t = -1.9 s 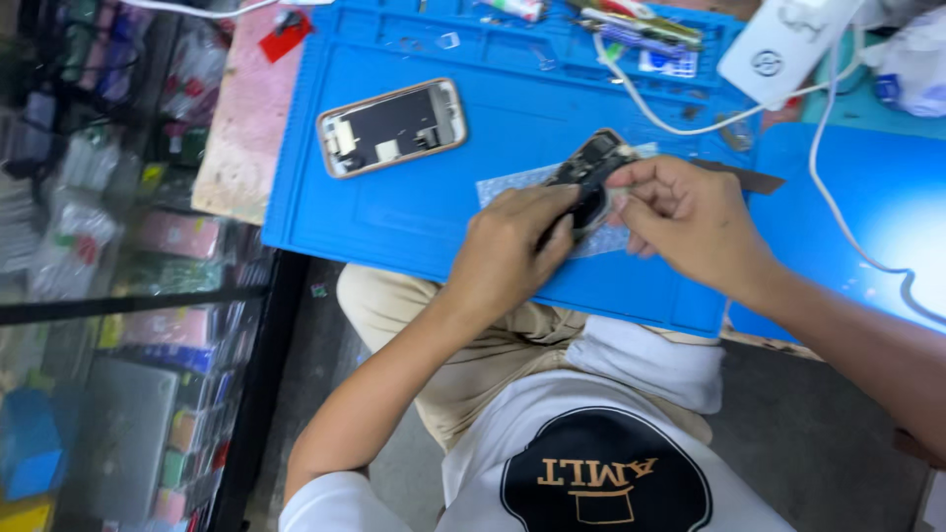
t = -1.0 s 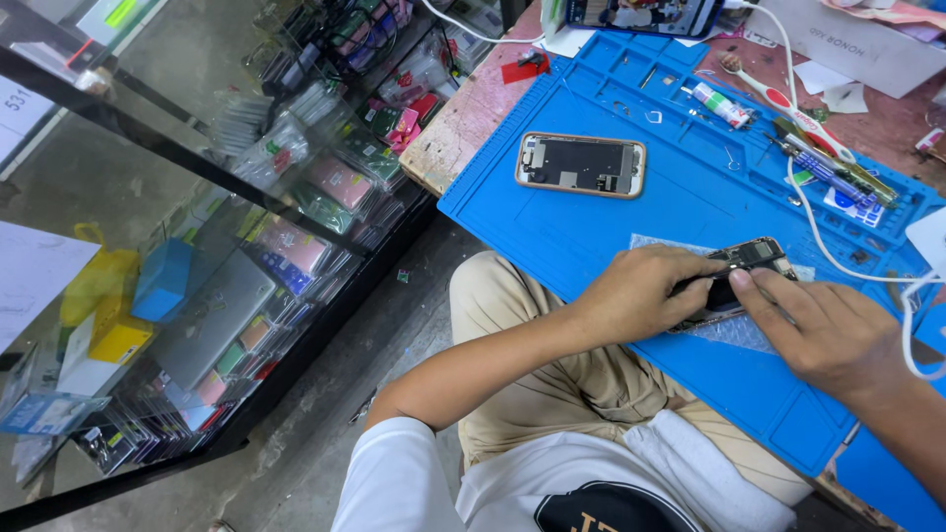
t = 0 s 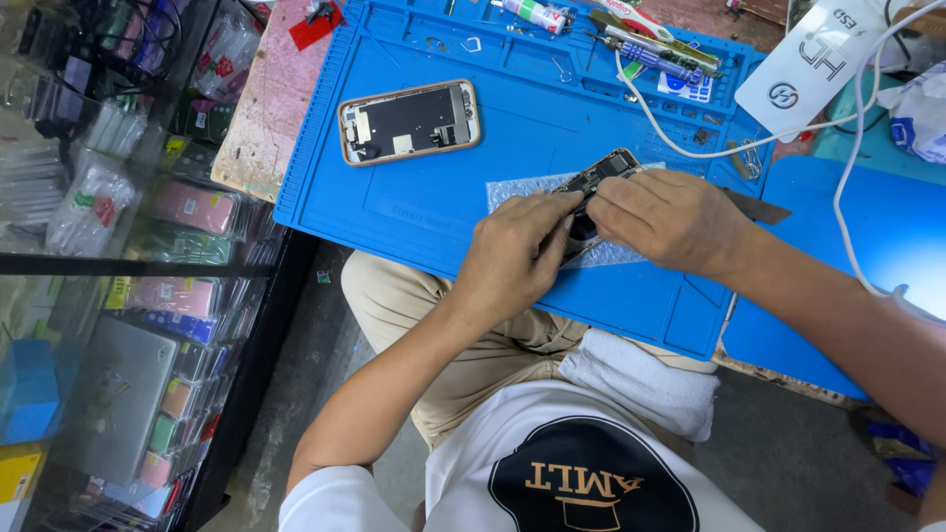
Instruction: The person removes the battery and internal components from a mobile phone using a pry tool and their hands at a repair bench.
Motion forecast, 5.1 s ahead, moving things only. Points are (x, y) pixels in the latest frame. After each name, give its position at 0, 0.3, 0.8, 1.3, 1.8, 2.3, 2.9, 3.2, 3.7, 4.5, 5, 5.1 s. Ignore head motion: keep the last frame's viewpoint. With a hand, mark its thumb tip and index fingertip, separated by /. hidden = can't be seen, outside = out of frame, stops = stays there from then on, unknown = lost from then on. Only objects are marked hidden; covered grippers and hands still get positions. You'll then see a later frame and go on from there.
black phone battery with yellow sticker: (584, 217) (583, 219) (584, 221) (576, 231) (578, 225) (579, 221) (584, 202) (584, 198) (591, 202) stops
left hand: (566, 225)/(579, 194) (566, 224)/(579, 196) (567, 224)/(578, 197) (553, 231)/(571, 196) (562, 226)/(574, 197) (567, 227)/(577, 197) (562, 219)/(568, 190) (560, 217)/(562, 193) (550, 228)/(567, 194) (552, 243)/(568, 205) (550, 235)/(563, 203) (546, 233)/(561, 205)
right hand: (601, 226)/(598, 203) (596, 228)/(595, 204) (595, 232)/(597, 208) (602, 220)/(571, 214) (604, 220)/(576, 214) (601, 224)/(589, 213) (604, 239)/(590, 222) (607, 247)/(589, 230) (601, 256)/(587, 229) stops

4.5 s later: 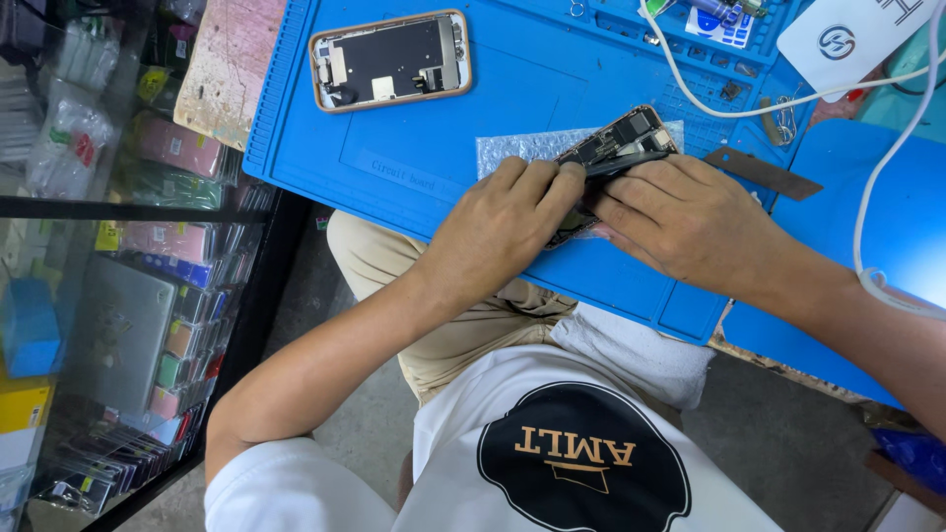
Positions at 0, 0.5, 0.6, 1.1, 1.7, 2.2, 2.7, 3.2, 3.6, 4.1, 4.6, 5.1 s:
opened phone body with exposed circuit board: (606, 171) (604, 173) (604, 175) (608, 178) (612, 166) (597, 160) (585, 181) (579, 190) (586, 179) (562, 172) (579, 199) (579, 199)
black phone battery with yellow sticker: (609, 167) (602, 165) (602, 165) (601, 163) (609, 165) (603, 169) (590, 190) (600, 200) (613, 213) (629, 225) (644, 200) (658, 206)
left hand: (548, 211)/(568, 167) (545, 200)/(562, 164) (541, 198)/(559, 166) (541, 184)/(550, 166) (580, 207)/(560, 181) (574, 218)/(557, 163) (569, 225)/(560, 170) (575, 251)/(569, 184) (562, 248)/(562, 172) (553, 284)/(588, 199) (596, 242)/(602, 223) (608, 258)/(606, 236)
right hand: (602, 233)/(594, 200) (601, 229)/(592, 199) (601, 229)/(593, 200) (605, 230)/(592, 199) (618, 228)/(600, 202) (615, 237)/(613, 201) (600, 215)/(587, 168) (603, 229)/(599, 196) (635, 227)/(619, 219) (656, 229)/(631, 244) (656, 228)/(622, 244) (648, 236)/(634, 243)

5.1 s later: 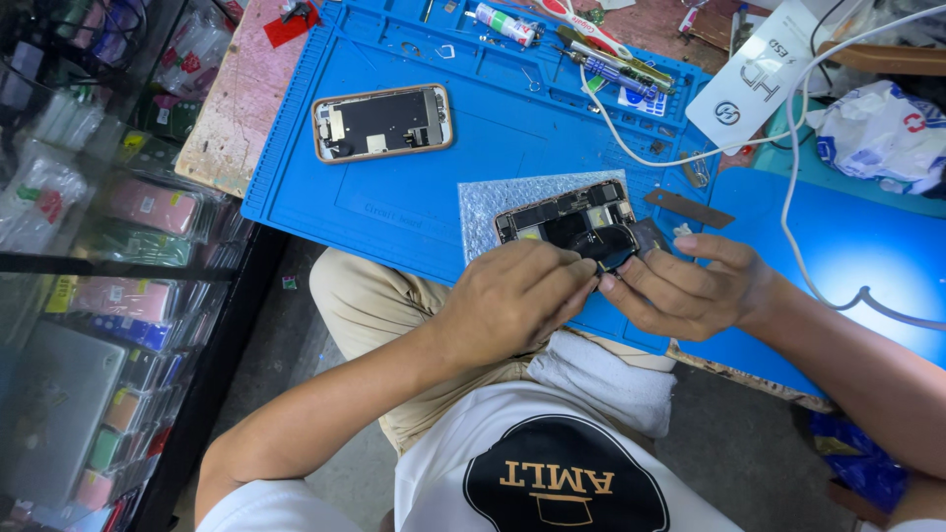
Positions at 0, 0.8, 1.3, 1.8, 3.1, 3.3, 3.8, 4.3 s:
black phone battery with yellow sticker: (621, 254) (589, 363) (626, 197) (583, 124) stops
round gray and black charging coil sheet: (603, 248) (561, 380) (503, 284) (527, 270) (578, 258) (579, 264) (585, 282) (566, 248)
left hand: (589, 288)/(587, 269) (526, 376)/(518, 373) (463, 275)/(477, 283) (505, 275)/(506, 263) (566, 268)/(555, 219) (567, 252)/(564, 231) (559, 281)/(546, 237) (549, 242)/(539, 216)
right hand: (615, 280)/(605, 284) (589, 402)/(574, 395) (643, 214)/(643, 203) (564, 240)/(548, 210) (597, 254)/(585, 230) (595, 266)/(584, 224) (610, 288)/(598, 262) (604, 273)/(599, 247)

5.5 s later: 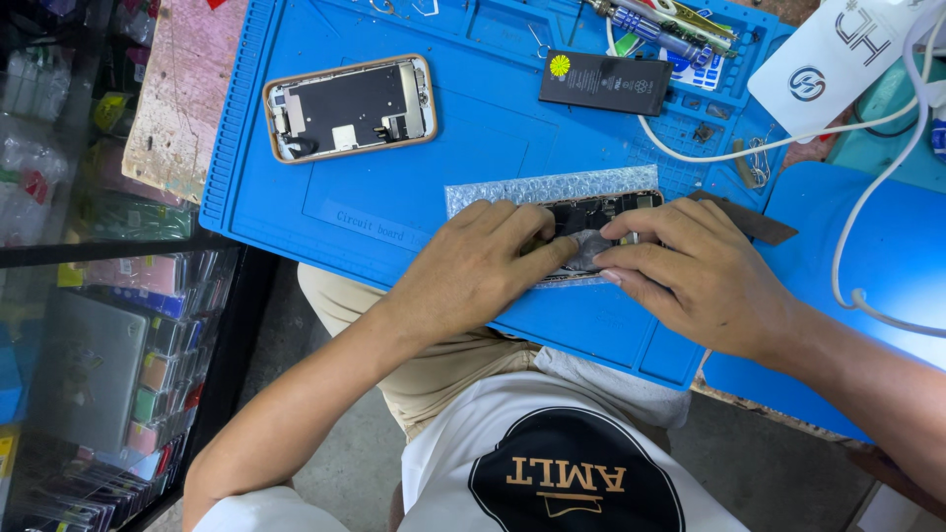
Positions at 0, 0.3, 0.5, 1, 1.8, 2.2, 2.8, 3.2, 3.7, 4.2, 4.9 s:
opened phone body with exposed circuit board: (584, 233) (584, 237) (586, 238) (583, 234) (573, 228) (572, 228) (572, 227) stops
round gray and black charging coil sheet: (587, 247) (585, 247) (588, 248) (592, 288) (578, 249) (574, 248) stops
left hand: (538, 270)/(574, 240) (564, 255)/(570, 202) (569, 251)/(573, 211) (567, 280)/(557, 254) (537, 292)/(555, 254) (535, 290)/(554, 259) (526, 284)/(552, 245) (540, 288)/(555, 258) (534, 293)/(556, 263) (549, 283)/(554, 256) (557, 278)/(557, 244)
right hand: (613, 285)/(606, 263) (612, 287)/(609, 268) (611, 285)/(608, 265) (636, 290)/(607, 274) (605, 282)/(597, 243) (609, 279)/(598, 253) (627, 280)/(610, 262) (624, 271)/(603, 257) (627, 271)/(606, 259) (623, 271)/(602, 247) (614, 269)/(598, 245)

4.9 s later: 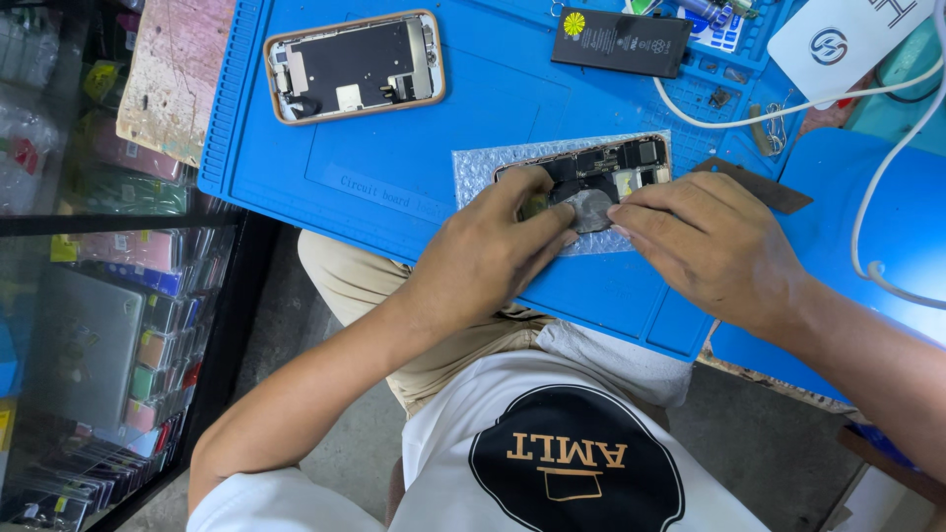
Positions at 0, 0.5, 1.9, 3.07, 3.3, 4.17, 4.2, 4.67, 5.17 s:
left hand: (570, 245)/(571, 209) (559, 234)/(580, 201) (568, 205)/(574, 170) (557, 229)/(558, 189) (547, 226)/(557, 175) (551, 225)/(571, 161) (552, 226)/(568, 160) (553, 228)/(569, 194) outside
right hand: (628, 237)/(613, 212) (645, 237)/(610, 210) (609, 251)/(595, 183) (592, 242)/(600, 180) (624, 229)/(611, 193) (652, 231)/(609, 202) (653, 231)/(609, 202) (653, 229)/(609, 201) (644, 232)/(603, 203)

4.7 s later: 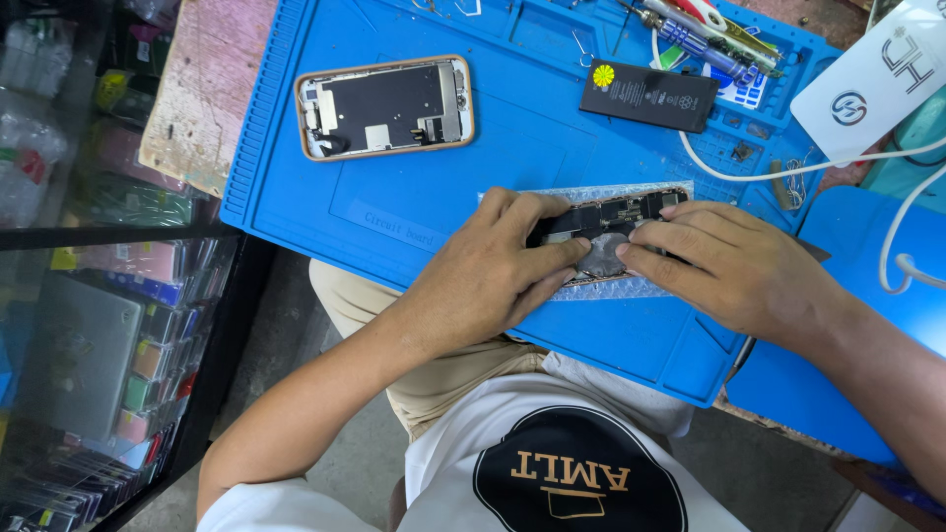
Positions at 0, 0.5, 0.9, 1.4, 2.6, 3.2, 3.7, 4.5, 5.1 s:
opened phone body with exposed circuit board: (608, 235) (599, 236) (601, 243) (604, 242) (601, 238) (598, 239) (601, 230) (606, 262) (605, 274)
round gray and black charging coil sheet: (603, 253) (594, 253) (597, 258) (600, 259) (605, 252) (599, 254) (592, 250) (608, 277) (598, 288)
left hand: (569, 280)/(587, 249) outside outside outside (574, 306)/(563, 216) (574, 304)/(562, 216) (577, 306)/(558, 217) (562, 313)/(602, 259) (559, 297)/(582, 257)
right hand: (665, 284)/(624, 254) (657, 286)/(619, 257) (625, 290)/(615, 246) (625, 291)/(611, 236) (623, 280)/(617, 232) (601, 288)/(607, 229) (584, 278)/(604, 221) (626, 318)/(630, 256) (657, 319)/(622, 292)

